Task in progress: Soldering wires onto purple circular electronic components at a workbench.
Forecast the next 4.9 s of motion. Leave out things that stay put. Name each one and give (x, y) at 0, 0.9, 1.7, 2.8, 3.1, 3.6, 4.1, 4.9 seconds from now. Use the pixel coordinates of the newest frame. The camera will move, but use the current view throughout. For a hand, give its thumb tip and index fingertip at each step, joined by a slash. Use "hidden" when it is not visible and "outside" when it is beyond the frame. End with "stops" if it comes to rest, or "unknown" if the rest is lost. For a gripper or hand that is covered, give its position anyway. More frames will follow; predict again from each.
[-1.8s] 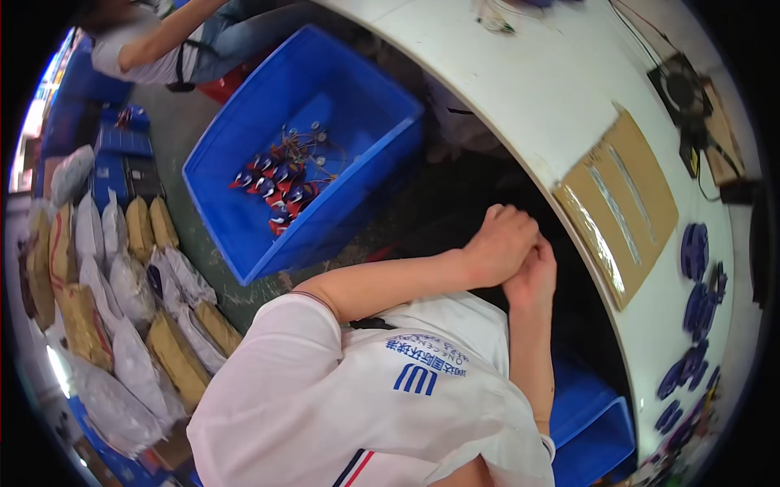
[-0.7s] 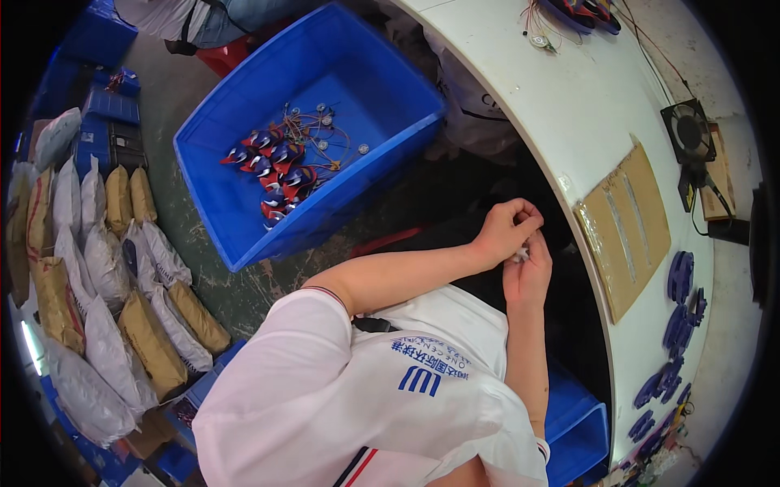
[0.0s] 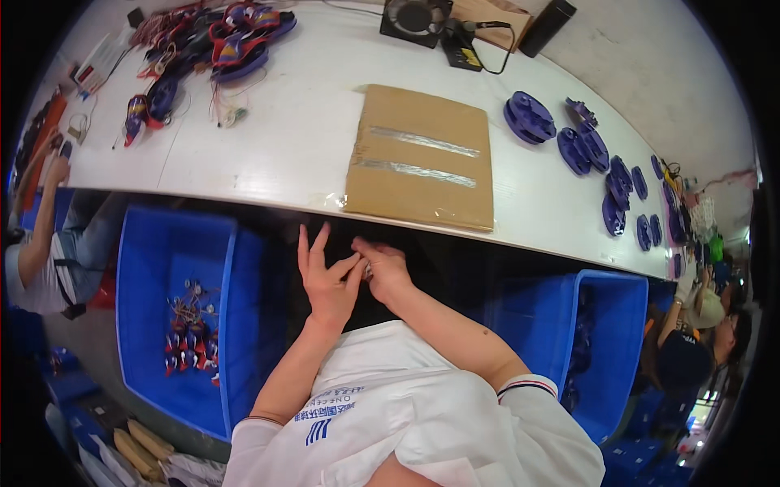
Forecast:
crumpled white tissue: (367, 269) hidden hidden hidden hidden (290, 256) hidden hidden
left hand: (359, 262)/(358, 256) (304, 248)/(314, 235) (289, 240)/(319, 225) (271, 256)/(271, 234) (291, 238)/(303, 221) (278, 243)/(288, 239) (308, 251)/(314, 247) (272, 269)/(278, 281)
right hand: (360, 238)/(360, 242) (295, 245)/(291, 235) (290, 236)/(290, 223) (280, 253)/(281, 224) (295, 249)/(291, 226) (369, 239)/(359, 236) (455, 287)/(450, 280) (587, 194)/(605, 191)

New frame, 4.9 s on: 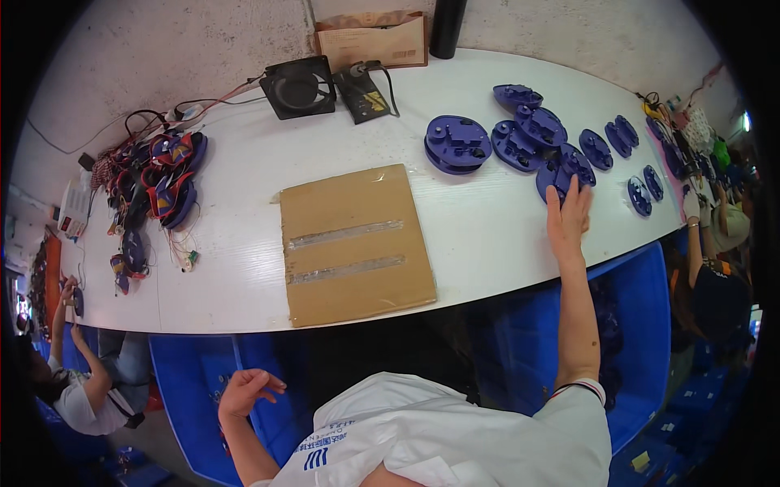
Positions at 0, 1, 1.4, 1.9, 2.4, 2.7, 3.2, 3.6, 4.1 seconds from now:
soldering iron with grey grip: (366, 67) (367, 72) (372, 56) (447, 12) (472, 43) (467, 49) (453, 36) (430, 37) (413, 141)
round purple wheeled base: (458, 140) (458, 140) (458, 140) (458, 140) (458, 140) (458, 140) (458, 140) (458, 142) (333, 219)
left hand: (266, 373)/(276, 380) (353, 142)/(332, 158) (353, 130)/(341, 139) (348, 130)/(341, 139) (283, 135)/(267, 117) (283, 138)/(268, 117) (307, 142)/(290, 121) (475, 165)/(441, 115) (309, 231)/(274, 187)
right hand: (549, 195)/(571, 180) (369, 83)/(358, 67) (373, 67)/(364, 57) (437, 6)/(454, 10) (462, 27)/(465, 40) (462, 34)/(462, 44) (454, 24)/(455, 34) (440, 21)/(449, 34) (436, 118)/(415, 121)

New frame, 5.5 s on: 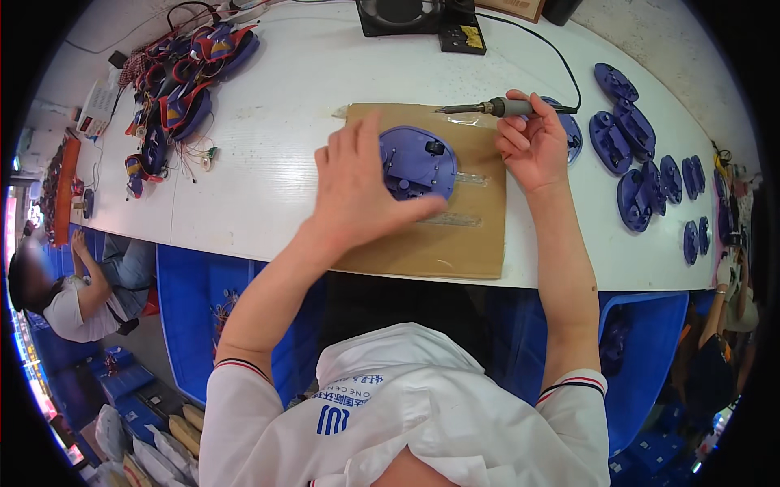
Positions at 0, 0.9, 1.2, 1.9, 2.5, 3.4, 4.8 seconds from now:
soldering iron with grey grip: (507, 107) (494, 102) (512, 106) (522, 109) (523, 91) (537, 98) (538, 95)
round purple wheeled base: (414, 166) (448, 228) (445, 238) (444, 231) (416, 202) stops
large blue plastic bin: (219, 323) (219, 323) (219, 323) (219, 323) (219, 323) (243, 319) (253, 329)
left hand: (420, 197)/(377, 122) (433, 274)/(453, 191) (403, 214)/(359, 130) (455, 270)/(418, 181) (241, 261)/(221, 254) (332, 273)/(331, 268) (318, 382)/(322, 379)
right hand: (535, 99)/(513, 91) (518, 96)/(501, 91) (539, 99)/(518, 93) (548, 102)/(527, 96) (548, 103)/(527, 98) (550, 101)/(548, 107) (551, 103)/(544, 105)

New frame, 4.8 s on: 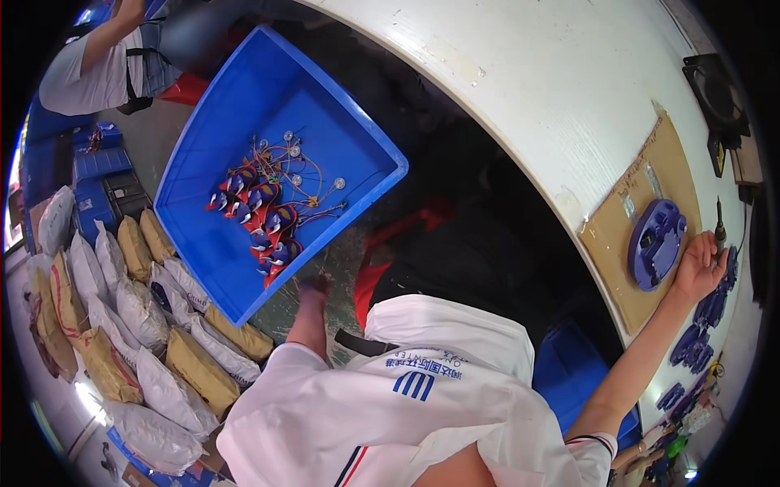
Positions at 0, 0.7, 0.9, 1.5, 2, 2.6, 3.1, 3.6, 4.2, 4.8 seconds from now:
soldering iron with grey grip: (720, 237) (723, 228) (725, 222) (724, 218) (731, 220) (729, 234) (718, 233) (711, 231) (713, 251) (714, 256)
large blue plastic bin: (278, 173) (288, 169) (290, 175) (294, 168) (299, 169) (277, 173) stops
black, red and purple toy shell with wires: hidden hidden hidden hidden hidden hidden (221, 188) (244, 209) hidden outside
left hand: (312, 269)/(317, 267) (266, 281)/(274, 278) (269, 278)/(273, 272) (270, 295)/(266, 288) (257, 299)/(254, 285) (289, 194)/(287, 187) (204, 201)/(228, 182) (191, 178)/(217, 164) unknown
right hand: (722, 252)/(717, 247) (723, 243)/(720, 240) (725, 241)/(723, 238) (727, 240)/(724, 238) (731, 238)/(728, 235) (731, 248)/(727, 242) (723, 251)/(724, 225) (718, 248)/(718, 222) (725, 258)/(723, 250) (725, 260)/(723, 254)

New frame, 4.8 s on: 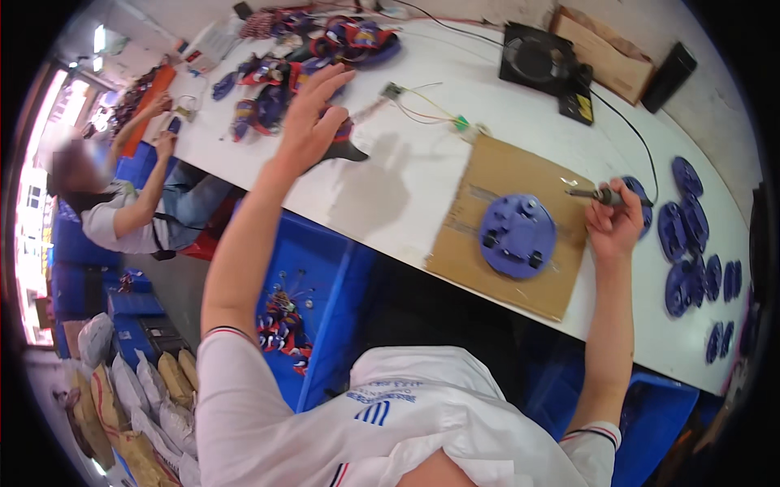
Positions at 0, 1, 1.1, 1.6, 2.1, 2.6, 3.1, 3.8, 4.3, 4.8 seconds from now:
soldering iron with grey grip: (608, 196) (604, 198) (603, 200) (604, 199) (607, 195) (598, 197) (600, 223) (593, 221) hidden hidden
black, red and purple toy shell with wires: (331, 138) (367, 134) stops
left hand: (341, 107)/(356, 82) (368, 133)/(374, 133) (375, 144)/(382, 148) (388, 173)/(391, 186) (299, 227)/(300, 219) (324, 221)/(327, 218) (511, 229)/(521, 216) (509, 231)/(512, 227) (511, 231)/(514, 233) (511, 233)/(512, 238)
right hand: (623, 188)/(615, 186) (618, 191)/(612, 191) (618, 192)/(612, 191) (620, 193)/(612, 191) (621, 191)/(614, 188) (620, 192)/(599, 178) (619, 214)/(606, 210) (609, 212)/(597, 211) unknown

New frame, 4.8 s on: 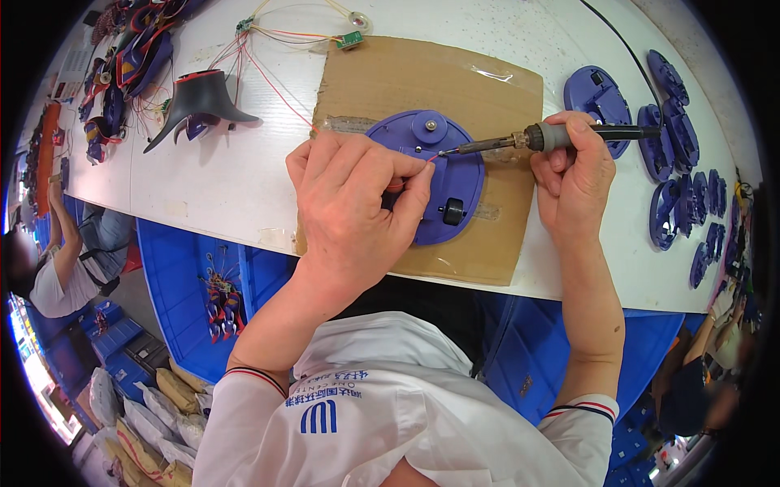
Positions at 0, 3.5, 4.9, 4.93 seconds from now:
black, red and purple toy shell with wires: (200, 105) (200, 105) (229, 97) (232, 96)
left hand: (409, 172)/(407, 185) (411, 168)/(414, 173) (201, 109)/(187, 95) (199, 110)/(190, 93)

